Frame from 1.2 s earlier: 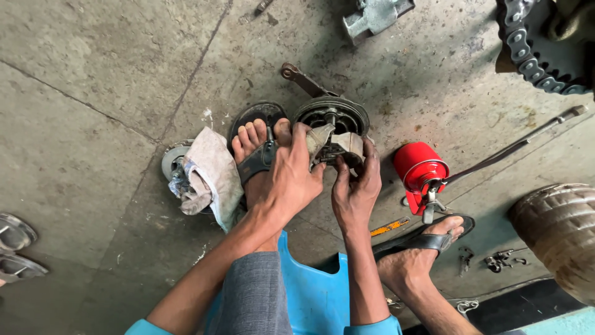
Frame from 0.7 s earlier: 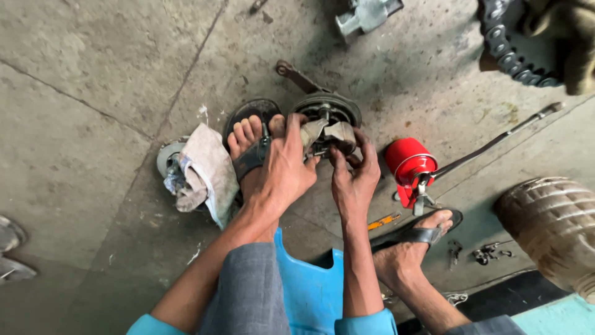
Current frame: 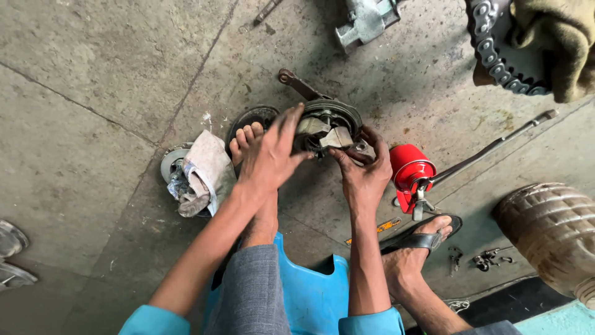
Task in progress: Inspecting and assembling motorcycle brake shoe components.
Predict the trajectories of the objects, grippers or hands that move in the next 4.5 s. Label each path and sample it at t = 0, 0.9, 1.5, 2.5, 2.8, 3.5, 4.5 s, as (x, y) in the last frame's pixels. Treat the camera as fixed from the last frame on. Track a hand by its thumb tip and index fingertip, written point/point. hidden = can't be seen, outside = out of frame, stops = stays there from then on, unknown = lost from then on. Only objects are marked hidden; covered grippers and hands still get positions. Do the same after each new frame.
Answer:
pair of curved metal brake shoes: (325, 138) (321, 162) (323, 153) (319, 154) (322, 147) (321, 141) (318, 147)
left hand: (310, 159)/(297, 104) (313, 155)/(307, 135) (315, 142)/(308, 119) (312, 147)/(314, 125) (332, 147)/(317, 120) (327, 144)/(323, 114) (314, 143)/(325, 120)
right hand: (332, 151)/(363, 128) (328, 156)/(337, 143) (328, 147)/(339, 147) (324, 147)/(328, 146) (329, 140)/(332, 138) (326, 137)/(331, 136) (331, 141)/(329, 137)

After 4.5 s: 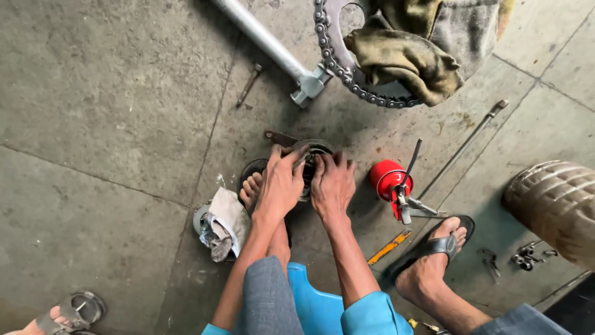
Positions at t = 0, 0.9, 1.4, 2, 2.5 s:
left hand: (302, 163)/(306, 145) (295, 174)/(298, 158) (295, 177)/(296, 158) (293, 169)/(294, 151) (294, 169)/(297, 153)
right hand: (319, 159)/(320, 157) (312, 168)/(314, 168) (311, 168)/(317, 169) (310, 164)/(315, 158) (314, 166)/(314, 159)

